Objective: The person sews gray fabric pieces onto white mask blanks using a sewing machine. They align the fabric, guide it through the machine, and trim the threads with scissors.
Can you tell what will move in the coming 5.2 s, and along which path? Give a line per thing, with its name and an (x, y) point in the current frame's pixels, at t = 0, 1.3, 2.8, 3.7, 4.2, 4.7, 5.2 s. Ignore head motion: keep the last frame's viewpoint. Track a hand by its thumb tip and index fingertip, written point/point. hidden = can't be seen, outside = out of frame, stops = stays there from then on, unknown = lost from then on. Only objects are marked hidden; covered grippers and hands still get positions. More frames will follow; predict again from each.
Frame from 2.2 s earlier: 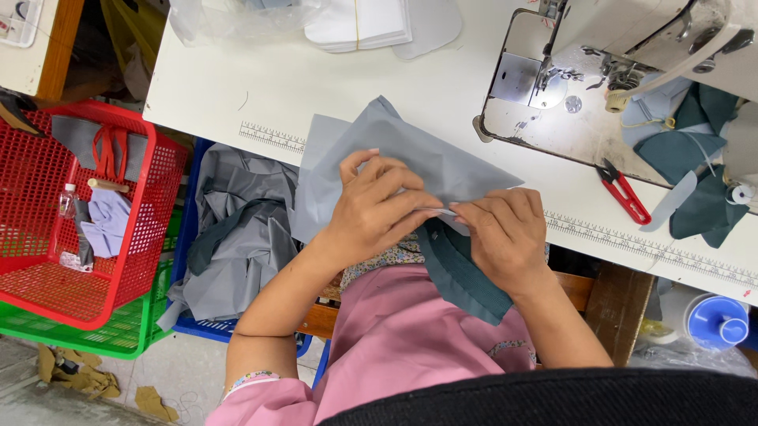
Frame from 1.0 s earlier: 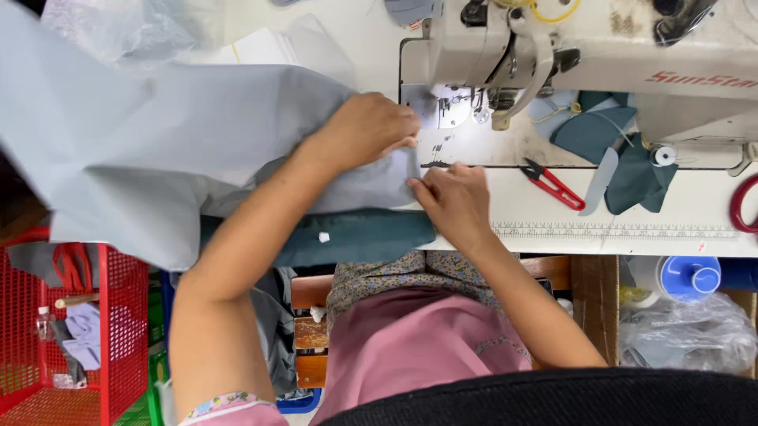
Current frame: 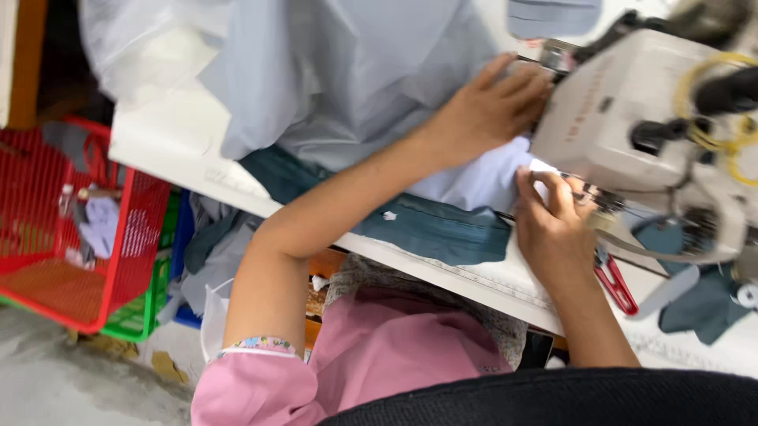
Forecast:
large gray fabric panel with teal zipper band: (355, 112) (389, 115) (420, 91) (375, 97) (364, 101) (364, 100) (373, 96)
left hand: (525, 125)/(544, 104) (506, 210)/(510, 207) (524, 222)/(533, 212) (525, 195)/(541, 183) (526, 188)/(533, 179) (524, 187)/(532, 178) (530, 168)/(526, 187)
right hand: (524, 202)/(521, 174) (560, 199)/(536, 187) (558, 212)/(554, 204) (517, 227)/(525, 210) (512, 224)/(521, 205) (560, 246)/(570, 233) outside

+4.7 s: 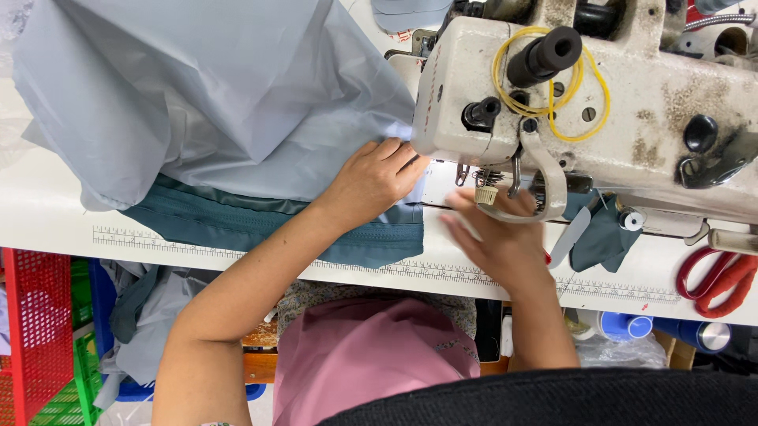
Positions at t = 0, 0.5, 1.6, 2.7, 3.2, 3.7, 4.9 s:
large gray fabric panel with teal zipper band: (230, 124) (232, 119) (229, 123) (232, 117) (229, 121) (237, 120) (229, 93)
left hand: (415, 169)/(419, 159) (411, 151)/(412, 170) (412, 172)/(424, 164) (415, 181)/(421, 180) (413, 191)/(418, 187) (407, 192)/(415, 191) (412, 166)/(420, 165)
right hand: (461, 214)/(464, 200) (691, 240)/(726, 236) (664, 249)/(704, 236) (409, 266)/(407, 257) (446, 202)/(428, 185) (442, 203)/(427, 183) (443, 199)/(429, 172)

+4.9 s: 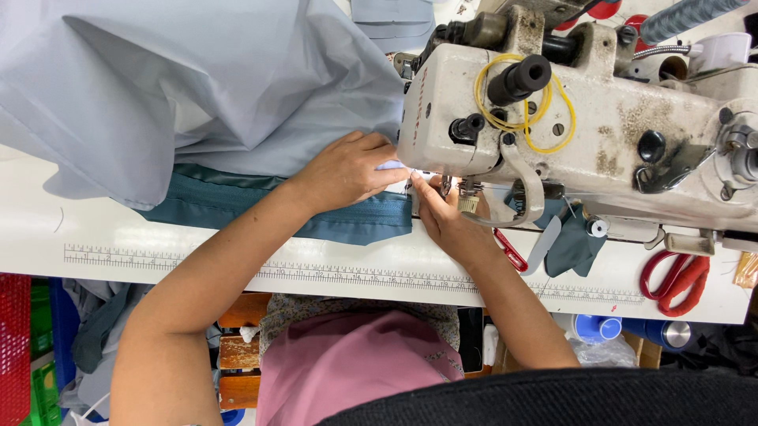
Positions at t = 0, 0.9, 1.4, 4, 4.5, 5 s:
large gray fabric panel with teal zipper band: (213, 104) (206, 100) (208, 98) hidden (757, 401) hidden
left hand: (393, 175)/(400, 174) (396, 157)/(394, 152) (393, 150)/(391, 146) (263, 187)/(271, 177) (306, 171)/(316, 158) (316, 171)/(326, 160)
right hand: (423, 206)/(410, 180) (654, 251)/(672, 241) (626, 248)/(664, 241) unknown

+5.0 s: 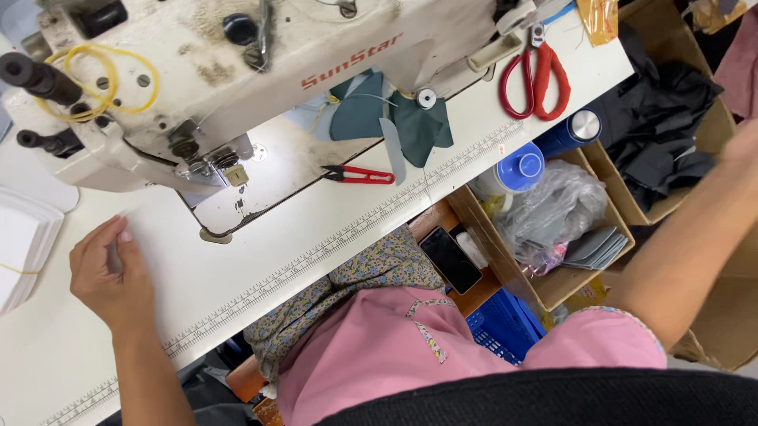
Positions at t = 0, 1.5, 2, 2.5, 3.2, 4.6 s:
small gray rounded fabric piece: hidden hidden hidden hidden outside (141, 318)
left hand: (120, 238)/(122, 224) (144, 246)/(148, 238) (131, 249)/(134, 240) outside outside (172, 263)/(165, 258)

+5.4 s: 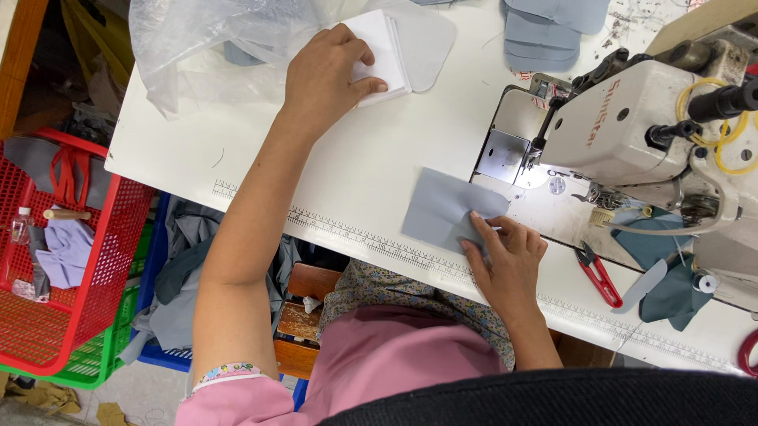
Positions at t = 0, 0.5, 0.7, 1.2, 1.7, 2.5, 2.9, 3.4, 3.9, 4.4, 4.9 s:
white rounded mask blank: (370, 57) (371, 53) (364, 56) (369, 52) (442, 232) (434, 296) (427, 304) (466, 226) stops
left hand: (387, 91)/(367, 68) (373, 75)/(362, 80) (364, 78)/(359, 82) (367, 92)/(361, 58) (451, 194)/(462, 173) (426, 281)/(428, 270) (440, 275)/(444, 277) (498, 200)/(488, 199) (501, 197)/(490, 195) stops
right hand: (465, 243)/(473, 218) (466, 239)/(471, 216) (442, 172)/(437, 146) (425, 94)/(396, 97) (487, 269)/(480, 258) (453, 308)/(452, 299) (460, 303)/(454, 295) (500, 264)/(491, 246) (495, 254)/(498, 233) (493, 255)/(498, 232) (501, 252)/(498, 238)

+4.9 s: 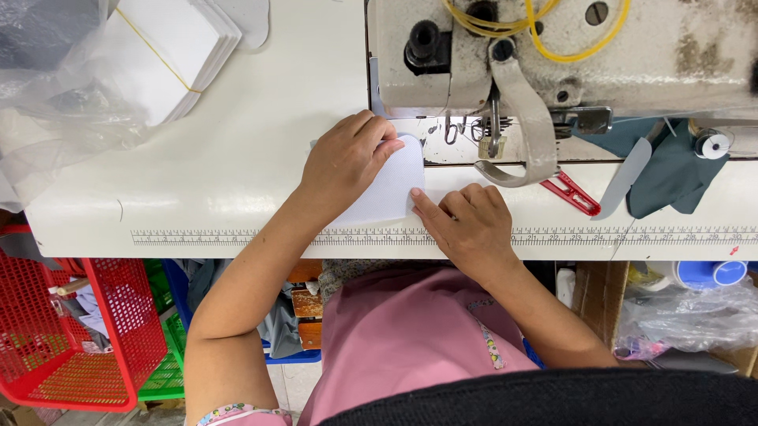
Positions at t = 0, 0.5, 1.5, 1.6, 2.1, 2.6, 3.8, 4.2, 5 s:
white rounded mask blank: (383, 186) (383, 186) (381, 186) (382, 180) (371, 174) stops
small gray rounded fabric piece: hidden hidden hidden hidden hidden hidden (128, 165) (354, 161) (365, 157)
left hand: (396, 140)/(387, 142) (396, 141)/(385, 143) (400, 141)/(382, 137) (400, 137)/(382, 134) (381, 117)/(367, 118) (18, 110)/(37, 121) (97, 155)/(92, 129) (280, 151)/(313, 131) (374, 158)/(375, 109)
right hand: (423, 204)/(412, 191) (423, 204)/(412, 192) (417, 201)/(412, 192) (416, 200)/(412, 191) (401, 199)/(393, 178) (402, 196)/(394, 181) (409, 190)/(402, 172) (416, 194)/(413, 180) (419, 192)/(423, 180)

